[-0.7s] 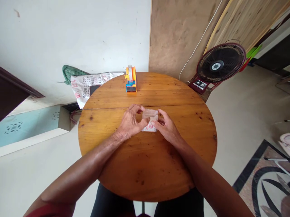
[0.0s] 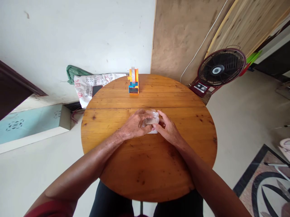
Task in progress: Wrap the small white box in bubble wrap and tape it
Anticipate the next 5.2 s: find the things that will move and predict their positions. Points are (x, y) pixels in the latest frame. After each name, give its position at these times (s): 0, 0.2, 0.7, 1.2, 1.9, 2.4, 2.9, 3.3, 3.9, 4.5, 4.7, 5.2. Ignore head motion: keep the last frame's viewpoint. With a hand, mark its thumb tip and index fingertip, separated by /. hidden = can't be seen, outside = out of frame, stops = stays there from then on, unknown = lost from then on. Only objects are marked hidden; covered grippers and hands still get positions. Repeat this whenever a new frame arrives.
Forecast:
clear bubble wrap sheet: (153, 122) (153, 122) (152, 122) (153, 124) (151, 125) (150, 124) (149, 128) stops
left hand: (152, 126)/(154, 119) (152, 126)/(154, 120) (153, 126)/(155, 120) (154, 127)/(156, 120) (155, 124)/(155, 121) (154, 120)/(154, 123) (154, 123)/(150, 128) (152, 123)/(149, 128) (152, 122)/(152, 126) (153, 123)/(150, 116) (154, 124)/(153, 114) (153, 123)/(152, 125)
right hand: (154, 125)/(156, 110) (154, 124)/(156, 111) (158, 123)/(158, 116) (156, 125)/(153, 116) (155, 121)/(152, 114) (154, 119)/(152, 116) (154, 122)/(154, 118) (159, 118)/(159, 112) (153, 112)/(152, 106) (152, 114)/(150, 110) (152, 114)/(150, 111) (152, 116)/(150, 116)

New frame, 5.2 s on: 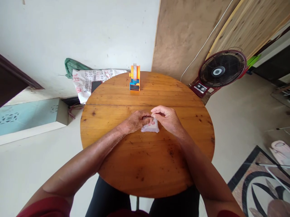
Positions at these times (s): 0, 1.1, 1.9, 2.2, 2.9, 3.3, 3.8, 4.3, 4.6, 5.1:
left hand: (154, 121)/(153, 123) (153, 124)/(153, 122) (152, 123)/(153, 120) (153, 123)/(154, 121) (151, 122)/(153, 118) (151, 123)/(154, 118) (151, 119)/(151, 115) (151, 117)/(150, 115) (152, 119)/(153, 116) (152, 119)/(154, 119)
right hand: (153, 114)/(152, 114) (156, 119)/(149, 118) (164, 117)/(158, 112) (158, 126)/(154, 119) (154, 133)/(151, 113) (153, 129)/(151, 111) (155, 130)/(154, 109) (155, 128)/(152, 111) (155, 127)/(151, 115) (153, 130)/(152, 109)

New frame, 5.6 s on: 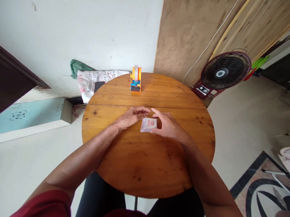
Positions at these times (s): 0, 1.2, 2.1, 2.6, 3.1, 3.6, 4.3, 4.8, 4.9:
left hand: (150, 115)/(151, 114) (152, 120)/(152, 118) (151, 121)/(152, 120) (148, 114)/(146, 116) (149, 118)/(149, 118) (150, 122)/(151, 120) (148, 117)/(149, 117) stops
right hand: (152, 130)/(150, 109) (153, 130)/(149, 111) (152, 131)/(148, 114) (163, 115)/(159, 117) (156, 129)/(152, 118) (154, 129)/(150, 119) (153, 123)/(151, 122) (154, 120)/(151, 122) (154, 120)/(151, 123)

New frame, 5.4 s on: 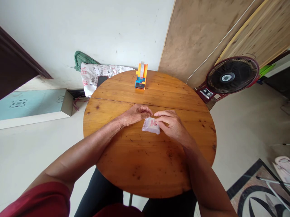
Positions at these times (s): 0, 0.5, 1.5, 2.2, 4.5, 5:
left hand: (152, 116)/(152, 117) (152, 116)/(152, 116) (152, 115)/(152, 116) (150, 110)/(149, 112) unknown
right hand: (157, 120)/(154, 124) (160, 119)/(155, 121) (156, 130)/(151, 114) (160, 125)/(158, 108) (163, 113)/(162, 110) (162, 112)/(162, 110)

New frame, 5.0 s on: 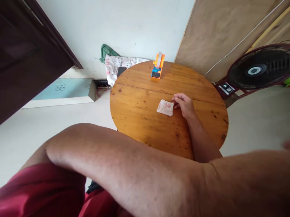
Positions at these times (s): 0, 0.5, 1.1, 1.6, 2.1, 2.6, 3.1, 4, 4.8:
right hand: (172, 98)/(172, 97) (172, 99)/(172, 98) (172, 98)/(172, 96) (172, 98)/(171, 96) (172, 98)/(171, 97) (177, 95)/(176, 97) (170, 104)/(170, 103) (169, 101)/(168, 103) (172, 99)/(170, 101)

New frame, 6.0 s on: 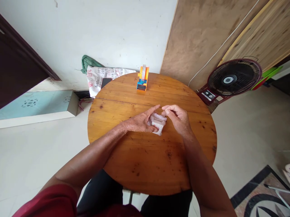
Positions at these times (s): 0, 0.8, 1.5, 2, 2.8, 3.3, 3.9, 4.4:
clear bubble wrap sheet: (157, 124) (159, 124) (158, 126) (156, 128) (154, 126) (157, 120) (159, 115) (159, 115)
small white box with red print: (157, 127) (158, 127) (156, 133) (153, 139) (153, 133) (151, 129) (152, 124) (152, 123)
left hand: (157, 131)/(160, 105) (158, 134)/(161, 106) (160, 120)/(163, 113) (160, 121)/(154, 124) (159, 112)/(156, 117) (155, 107)/(149, 114) (152, 105)/(146, 112) (148, 105)/(144, 102)
right hand: (166, 110)/(165, 112) (172, 107)/(169, 109) (175, 105)/(173, 108) (178, 103)/(175, 104) (154, 118)/(158, 113) (167, 109)/(166, 112) (170, 106)/(171, 109) (165, 109)/(164, 107)

